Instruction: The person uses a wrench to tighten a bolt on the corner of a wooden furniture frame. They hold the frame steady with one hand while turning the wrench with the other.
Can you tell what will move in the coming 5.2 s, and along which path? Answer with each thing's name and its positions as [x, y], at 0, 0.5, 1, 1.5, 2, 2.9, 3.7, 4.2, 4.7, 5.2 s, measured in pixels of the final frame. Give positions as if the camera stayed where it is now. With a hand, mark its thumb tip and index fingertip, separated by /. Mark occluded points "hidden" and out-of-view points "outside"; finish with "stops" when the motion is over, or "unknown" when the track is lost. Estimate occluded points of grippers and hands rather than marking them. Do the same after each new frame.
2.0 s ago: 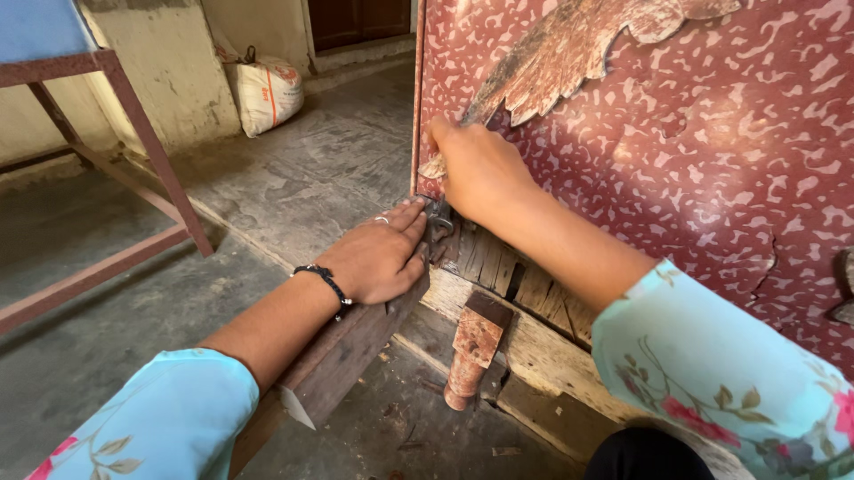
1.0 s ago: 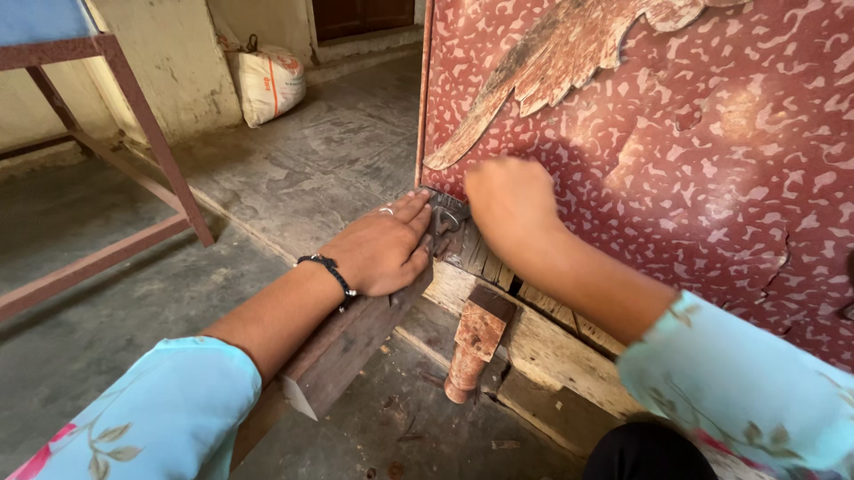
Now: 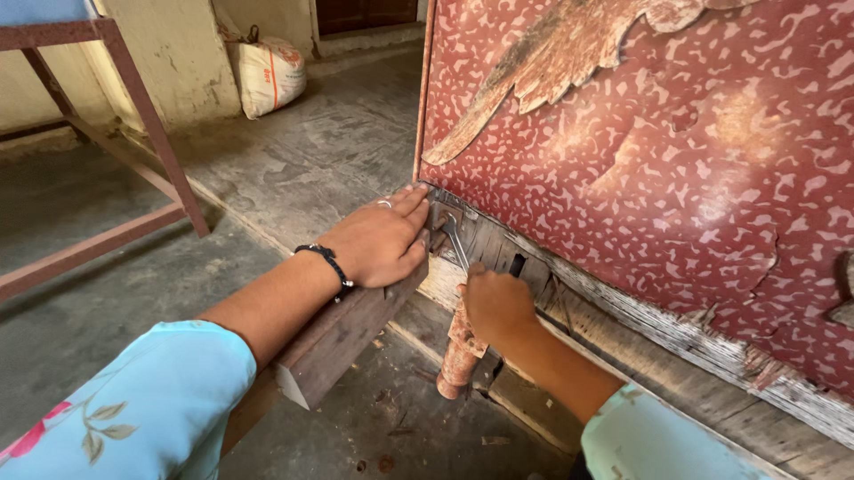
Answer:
steel open-ended wrench: [460, 253] [458, 274] [457, 175] [457, 172] [449, 183] [468, 217] [465, 255] [472, 210] [446, 177] [443, 189]
right hand: [466, 288]/[481, 283] [480, 295]/[482, 300] [458, 150]/[458, 141] [452, 150]/[453, 139] [444, 159]/[440, 150] [499, 225]/[503, 217] [471, 281]/[485, 286] [501, 190]/[492, 188] [448, 143]/[446, 125] [456, 143]/[456, 144]

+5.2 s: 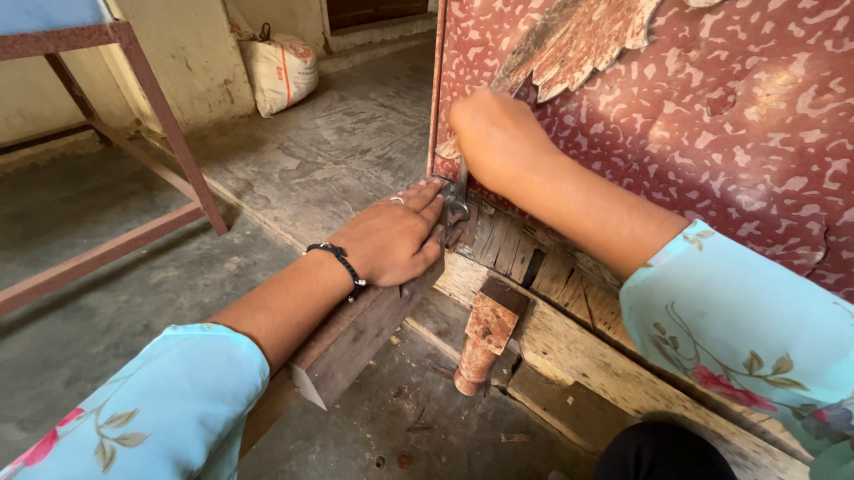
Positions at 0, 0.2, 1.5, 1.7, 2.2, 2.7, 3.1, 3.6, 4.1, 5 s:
steel open-ended wrench: [460, 183] [461, 192] [480, 242] [481, 242] [488, 274] [482, 184] [463, 161] [464, 187] [481, 223] [475, 242]
right hand: [474, 135]/[474, 136] [472, 145]/[469, 140] [482, 270]/[504, 279] [489, 265]/[504, 276] [507, 296]/[514, 301] [482, 158]/[487, 151] [445, 133]/[440, 108] [466, 144]/[464, 135] [507, 238]/[514, 244] [477, 279]/[488, 271]

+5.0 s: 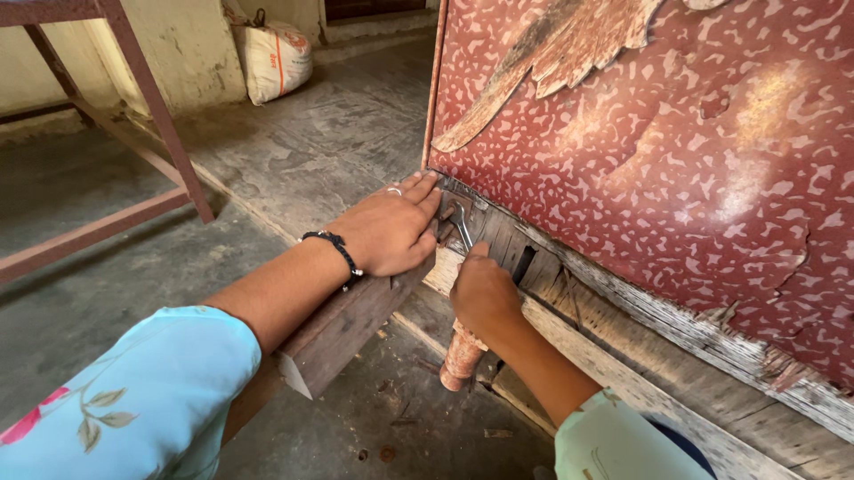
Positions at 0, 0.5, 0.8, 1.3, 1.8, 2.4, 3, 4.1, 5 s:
steel open-ended wrench: [466, 239] [470, 245] [481, 208] [451, 180] [477, 206] [468, 238] [474, 217] [456, 190] [469, 244]
right hand: [466, 275]/[477, 268] [476, 275]/[481, 276] [493, 205]/[498, 215] [453, 150]/[448, 123] [493, 215]/[525, 228] [460, 269]/[476, 283] [494, 217]/[491, 221] [475, 152]/[472, 142] [470, 276]/[489, 282]

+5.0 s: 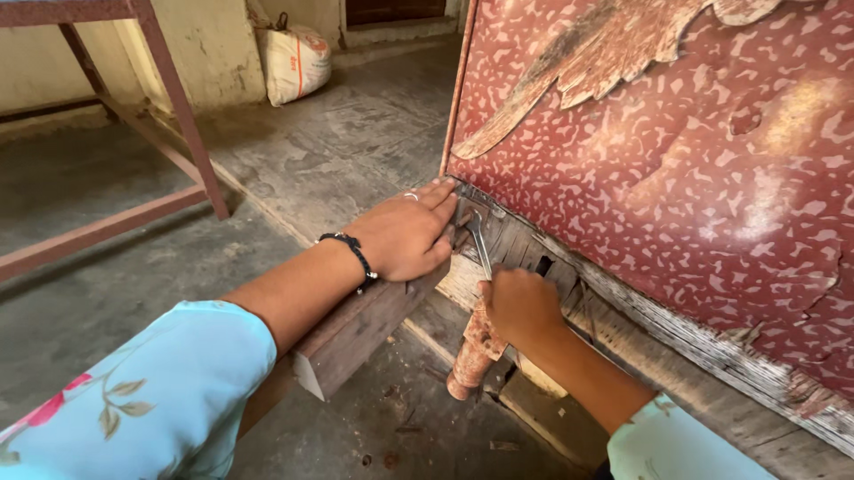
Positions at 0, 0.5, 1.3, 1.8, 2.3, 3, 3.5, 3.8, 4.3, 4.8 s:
steel open-ended wrench: [483, 253] [493, 199] [497, 218] [484, 248] [482, 244] [483, 188] [476, 206] [481, 220] [472, 236] [476, 241]
right hand: [483, 285]/[501, 292] [507, 181]/[505, 181] [530, 221]/[533, 220] [493, 300]/[496, 298] [504, 264]/[504, 262] [509, 153]/[497, 141] [502, 201]/[513, 194] [506, 234]/[512, 240] [465, 252]/[466, 261] [480, 265]/[481, 261]

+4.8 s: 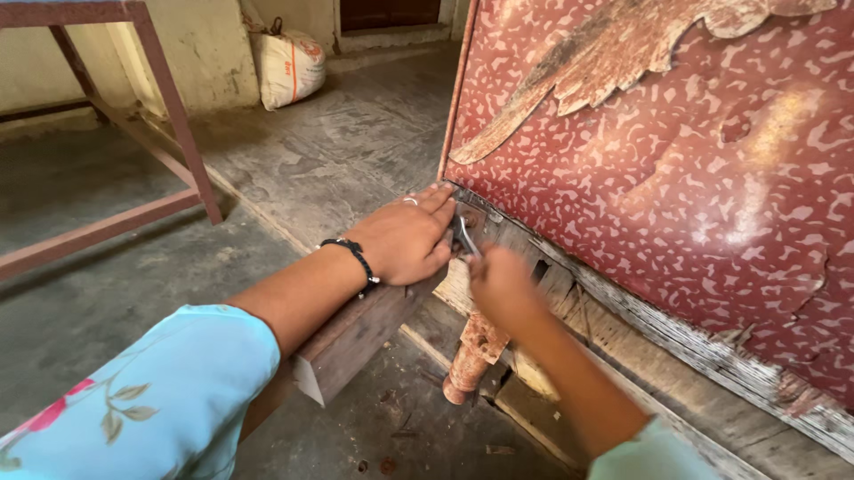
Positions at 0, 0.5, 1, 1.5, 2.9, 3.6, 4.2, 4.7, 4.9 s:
steel open-ended wrench: [471, 245] [466, 196] [470, 200] [478, 217] [475, 210] [484, 197] [485, 216] [484, 242] [480, 245]
right hand: [476, 269]/[476, 265] [481, 189]/[475, 160] [483, 192]/[479, 170] [499, 233]/[512, 227] [495, 209]/[499, 205] [496, 191]/[493, 186] [512, 225]/[520, 219] [487, 257]/[492, 285] [481, 259]/[473, 285]

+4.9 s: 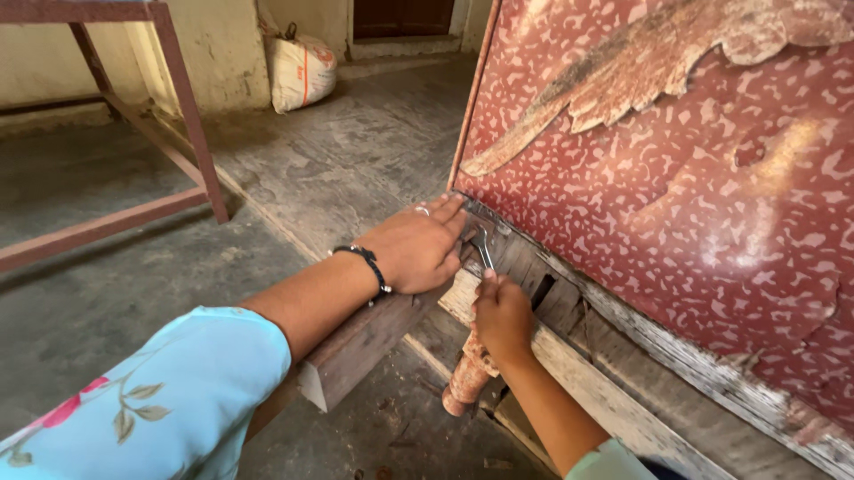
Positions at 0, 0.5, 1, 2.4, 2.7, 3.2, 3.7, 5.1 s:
steel open-ended wrench: [486, 257] [488, 261] [481, 262] [489, 209] [471, 212] [487, 235] [483, 262] [495, 227]
right hand: [487, 271]/[477, 297] [489, 286]/[500, 295] [486, 286]/[484, 288] [493, 202]/[502, 193] [490, 197]/[494, 190] [496, 238]/[523, 257] [485, 285]/[494, 306] [509, 225]/[521, 233]

